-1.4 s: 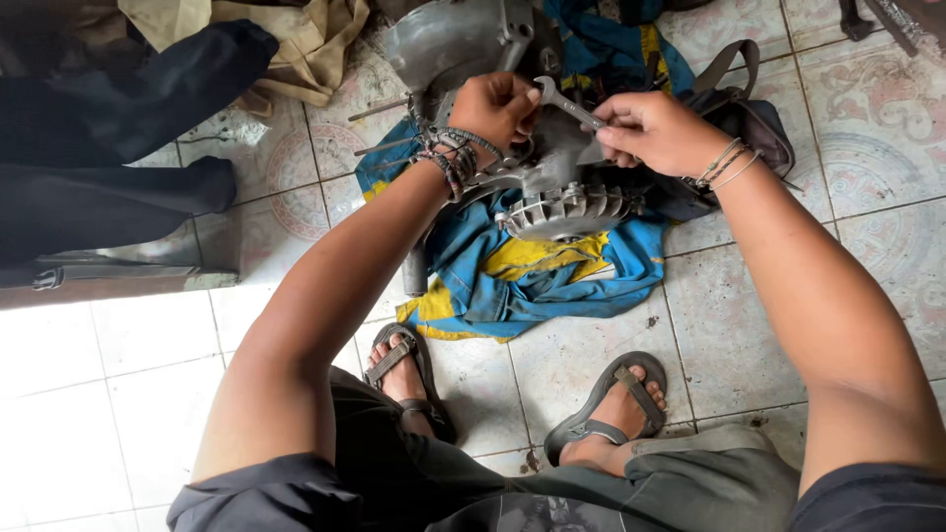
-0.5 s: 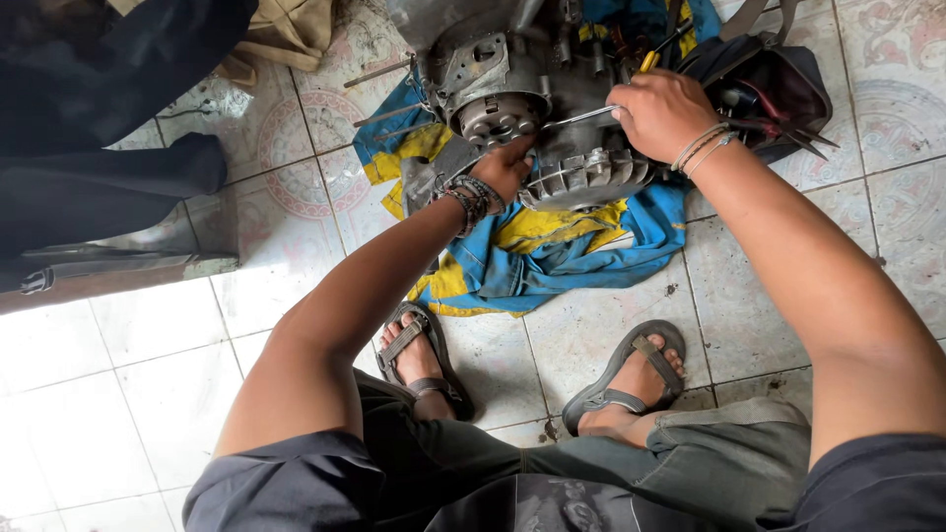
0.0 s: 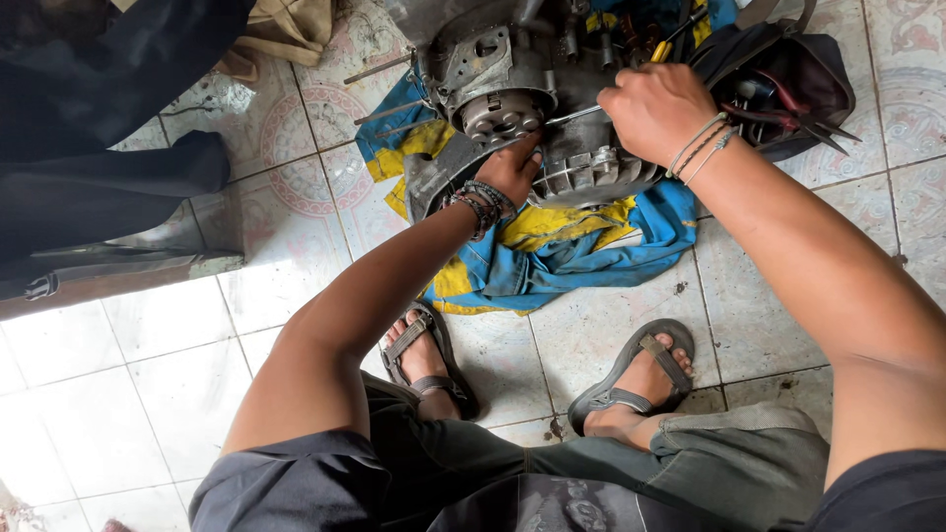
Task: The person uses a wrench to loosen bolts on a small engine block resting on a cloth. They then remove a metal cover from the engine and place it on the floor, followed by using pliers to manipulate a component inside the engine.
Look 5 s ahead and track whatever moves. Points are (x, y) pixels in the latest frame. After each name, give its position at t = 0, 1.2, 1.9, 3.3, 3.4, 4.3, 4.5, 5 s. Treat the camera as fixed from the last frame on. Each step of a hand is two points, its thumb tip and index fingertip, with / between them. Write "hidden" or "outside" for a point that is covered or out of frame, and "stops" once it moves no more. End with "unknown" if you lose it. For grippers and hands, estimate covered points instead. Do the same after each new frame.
silver combination wrench: (579, 114) (591, 108) (568, 113) (596, 103) (610, 98) (604, 108) stops
left hand: (540, 153)/(539, 130) (552, 134)/(544, 135) (551, 136)/(550, 133) (550, 135)/(547, 144) (557, 122)/(548, 150) (554, 119)/(548, 145) (548, 119)/(549, 148) (546, 121)/(544, 144)
right hand: (631, 105)/(626, 110) (628, 106)/(631, 103) (617, 93)/(606, 102) (628, 92)/(623, 91) (641, 95)/(634, 88) (635, 104)/(631, 97) (632, 104)/(624, 99) (629, 107)/(623, 100)

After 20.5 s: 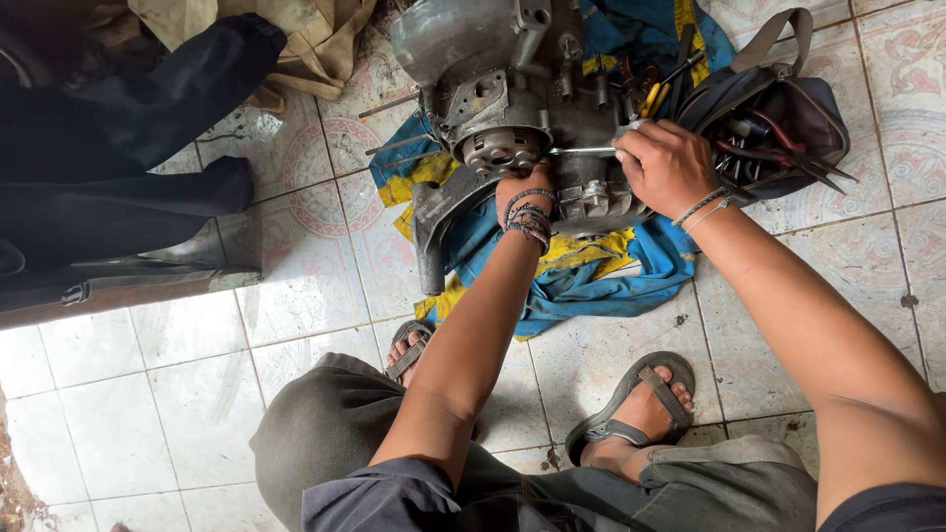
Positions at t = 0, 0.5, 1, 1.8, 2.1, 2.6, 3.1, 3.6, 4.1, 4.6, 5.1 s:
silver combination wrench: (590, 151) (591, 151) (590, 151) (592, 151) (592, 151) (605, 140) (621, 126) (617, 151) (623, 167) (625, 176) (621, 177)
red-handled needle-nose pliers: (797, 160) (797, 160) (797, 160) (797, 160) (797, 160) (797, 160) (797, 160) (797, 160) (787, 135) (810, 149) (682, 73)
left hand: (540, 164)/(542, 188) (544, 164)/(538, 185) (546, 165)/(544, 191) (545, 162)/(540, 188) (540, 166)/(541, 186) (535, 167)/(532, 183) (492, 146)/(493, 165) (610, 146)/(599, 123) (626, 162)/(605, 152) (625, 169)/(607, 157) (627, 174)/(606, 159)
right hand: (619, 152)/(623, 151) (621, 154)/(622, 151) (621, 156)/(622, 154) (622, 152)/(622, 152) (622, 153)/(622, 153) (639, 146)/(637, 141) (649, 120)/(648, 120) (632, 158)/(619, 149) (776, 131)/(779, 121) (787, 167)/(820, 164) (672, 71)/(662, 99)

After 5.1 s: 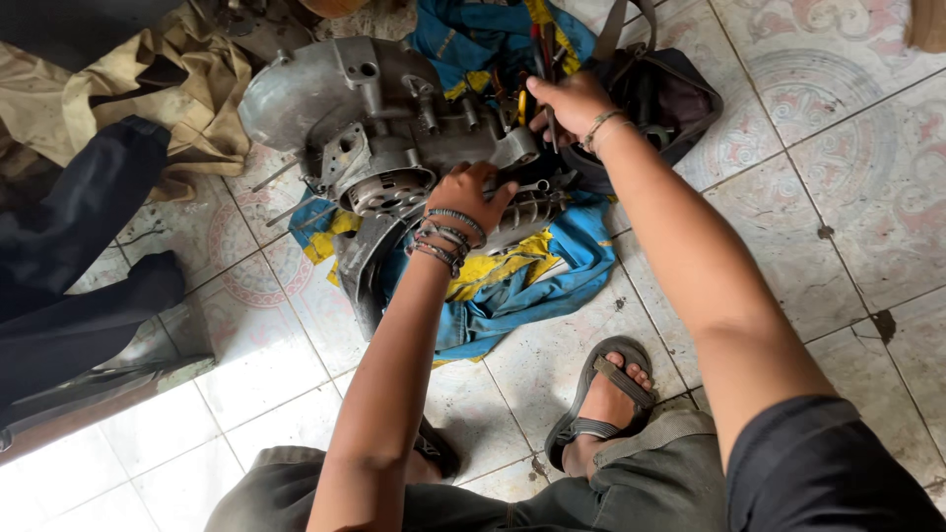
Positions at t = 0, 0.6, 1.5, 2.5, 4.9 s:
red-handled needle-nose pliers: (547, 74) (546, 85) (546, 85) (546, 85) (519, 135)
dark tool bag with strap: (650, 111) (629, 121) (617, 123) (631, 106) (631, 106)
left hand: (515, 185)/(496, 173) (538, 154)/(527, 134) (421, 111)/(425, 109) (409, 143)/(408, 136) unknown
right hand: (529, 78)/(532, 105) (639, 85)/(645, 84) (644, 82)/(666, 57) (549, 97)/(556, 76) (541, 156)/(527, 145)

